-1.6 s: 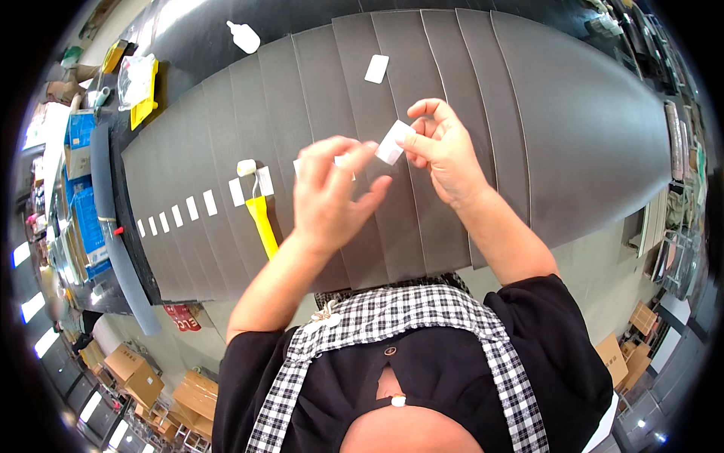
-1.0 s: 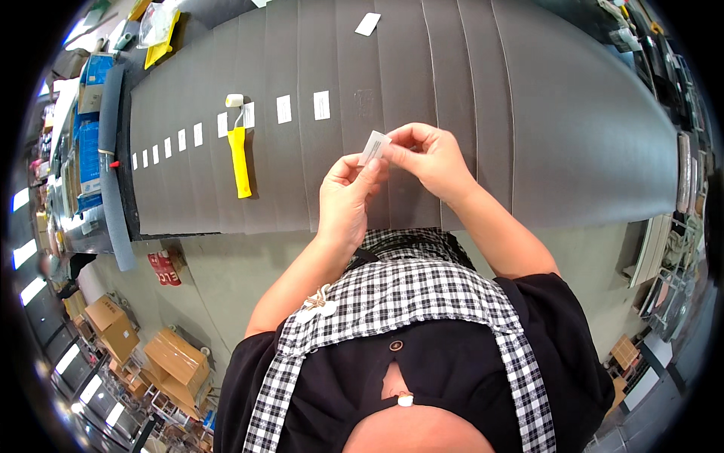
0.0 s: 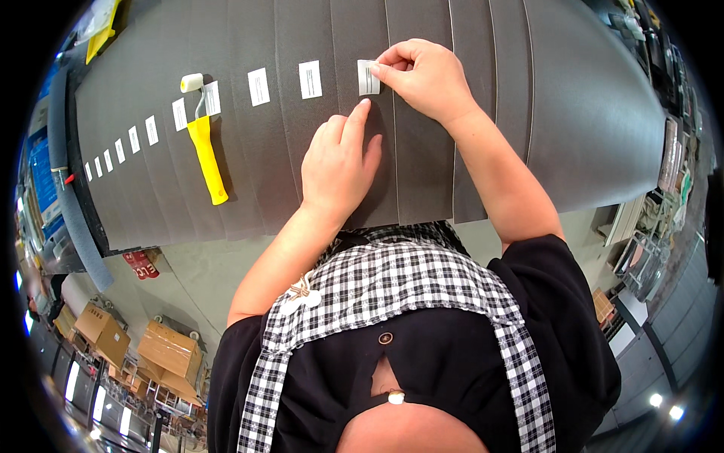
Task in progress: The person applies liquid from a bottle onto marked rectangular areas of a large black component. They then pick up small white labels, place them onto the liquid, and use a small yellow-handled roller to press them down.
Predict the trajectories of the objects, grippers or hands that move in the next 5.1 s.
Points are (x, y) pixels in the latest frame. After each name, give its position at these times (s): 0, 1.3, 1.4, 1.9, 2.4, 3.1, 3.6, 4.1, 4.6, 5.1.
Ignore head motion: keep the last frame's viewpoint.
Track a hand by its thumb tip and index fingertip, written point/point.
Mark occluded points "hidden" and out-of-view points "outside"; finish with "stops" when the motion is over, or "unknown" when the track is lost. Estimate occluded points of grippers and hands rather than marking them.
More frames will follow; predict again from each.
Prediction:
yellow-handled roller: (203, 138) (203, 138) (203, 138) (248, 144) (389, 144) (388, 124) (386, 118) (380, 167) (371, 141) (371, 150)
left hand: (371, 138)/(369, 104) (310, 137)/(287, 106) (252, 141)/(217, 127) (276, 160)/(261, 146) (359, 171)/(348, 147) (367, 186)/(360, 165) (364, 185)/(356, 169) (363, 186)/(352, 175) (361, 186)/(352, 182) (362, 190)/(351, 185)
right hand: (374, 70)/(383, 66) (391, 54)/(406, 45) (407, 69)/(418, 64) (346, 210)/(337, 171) (391, 165)/(373, 169) (383, 143)/(380, 154) (377, 139)/(372, 146) (372, 175)/(366, 182) (362, 151)/(356, 161) (362, 163)/(359, 177)

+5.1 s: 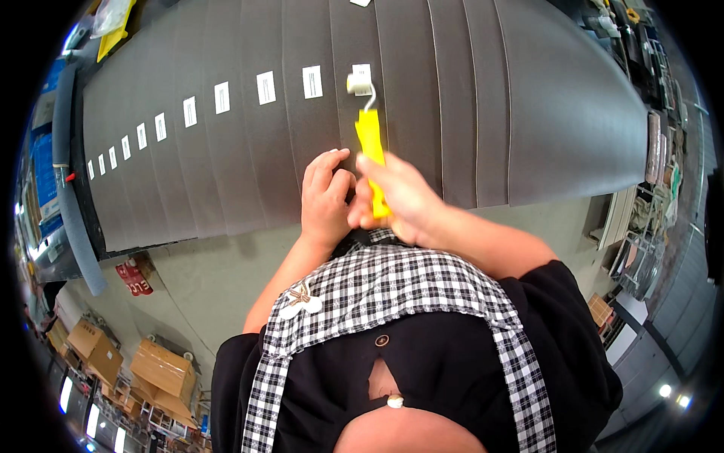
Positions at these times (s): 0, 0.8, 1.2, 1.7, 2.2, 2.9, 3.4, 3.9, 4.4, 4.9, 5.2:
yellow-handled roller: (370, 137) (375, 146) (378, 121) (352, 68) (319, 4) (281, 7) stops
white squeeze bottle: hidden hidden hidden outside outside (368, 105) (411, 64) (427, 69) (430, 70) (433, 84) (429, 98)
left hand: (359, 187)/(349, 181) (361, 188)/(348, 190) (360, 187)/(349, 187) outside outside (400, 110)/(375, 84) (383, 179)/(379, 144) (396, 191)/(402, 162) stops
right hand: (360, 156)/(357, 170) (365, 165)/(364, 177) (372, 145)/(367, 156) (355, 111)/(356, 104) (317, 52)/(339, 14) (402, 98)/(353, 101) (400, 68)/(408, 50) (397, 72)/(416, 48) (397, 72)/(416, 46) (400, 87)/(419, 58) (398, 104)/(414, 72)

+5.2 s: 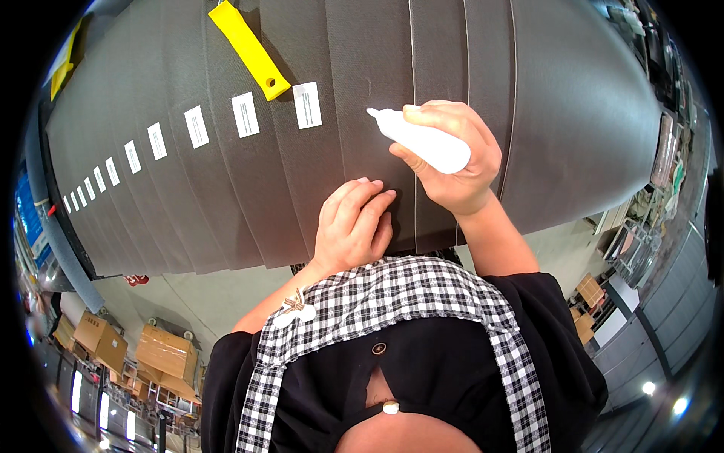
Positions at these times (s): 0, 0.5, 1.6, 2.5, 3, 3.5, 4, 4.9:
white squeeze bottle: (424, 139) (428, 115) (440, 136) (435, 120) (441, 128) (436, 114) (438, 100) (429, 109)
right hand: (388, 145)/(409, 117) (390, 124)/(415, 94) (406, 136)/(428, 111) (396, 122)/(420, 95) (401, 133)/(425, 105) (396, 121)/(423, 90) (400, 105)/(426, 77) (388, 113)/(419, 85)

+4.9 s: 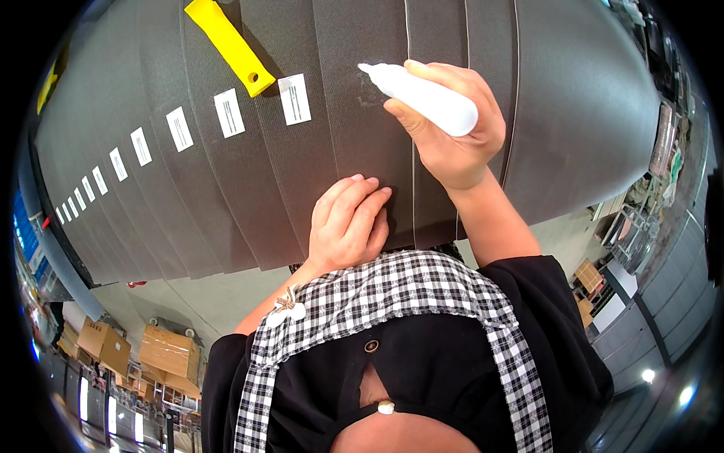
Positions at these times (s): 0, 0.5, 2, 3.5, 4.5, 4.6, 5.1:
white squeeze bottle: (424, 99) (434, 108) (441, 125) hidden hidden hidden hidden
right hand: (380, 103)/(412, 72) (390, 112)/(423, 82) (395, 127)/(424, 98) (329, 2)/outside outside outside outside

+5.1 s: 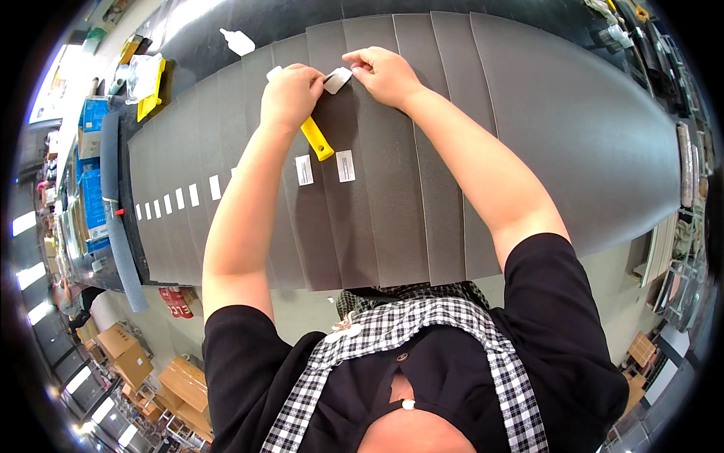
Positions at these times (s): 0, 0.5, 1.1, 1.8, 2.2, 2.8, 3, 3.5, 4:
yellow-handled roller: (309, 126) (309, 126) (309, 126) (309, 126) (309, 126) (309, 126) (309, 126) (309, 126) (357, 164)
small white printed label: (330, 77) (396, 179) (405, 159) (418, 156) (424, 154) (406, 155) (406, 155) (411, 160) (411, 160)
left hand: (320, 77)/(320, 76) (385, 185)/(389, 183) (408, 216)/(404, 202) (412, 211)/(397, 168) (416, 211)/(399, 169) (427, 216)/(408, 173) (426, 215)/(409, 174) (330, 129)/(289, 111) (392, 201)/(344, 171)
right hand: (353, 69)/(348, 57) (401, 170)/(401, 166) (410, 148)/(414, 145) (400, 153)/(406, 148) (408, 151)/(408, 143) (411, 144)/(421, 129) (413, 141)/(423, 127) (419, 158)/(420, 152) (415, 235)/(403, 191)

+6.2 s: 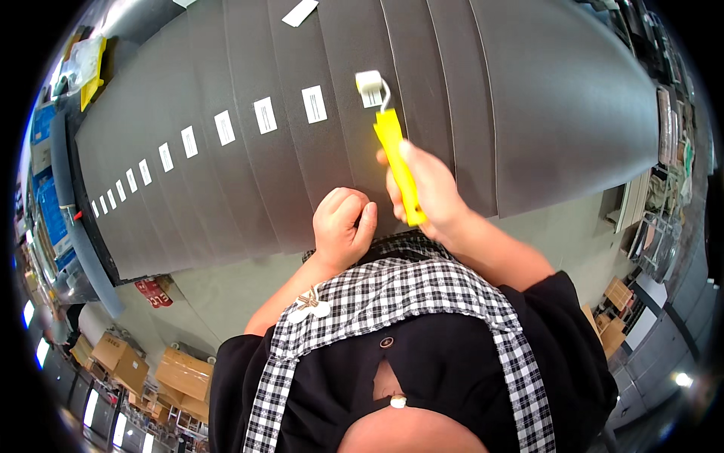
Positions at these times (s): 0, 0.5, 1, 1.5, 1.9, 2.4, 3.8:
yellow-handled roller: (390, 139) (402, 171) (379, 3) outside outside stops
white squeeze bottle: (184, 2) (184, 2) (184, 2) (184, 2) outside outside (517, 102)
stack of white labels: (300, 12) (300, 12) (310, 7) (317, 10) (316, 25) stops
left hand: (373, 204)/(365, 212) (348, 178)/(343, 183) (313, 14)/(303, 6) (308, 13)/(305, 12) outside outside (414, 106)/(417, 85)
right hand: (405, 135)/(376, 157) (415, 170)/(391, 189) (374, 24)/(391, 24) (404, 40)/(422, 6) (489, 78)/(505, 60) (478, 84)/(492, 62) (534, 99)/(509, 90)

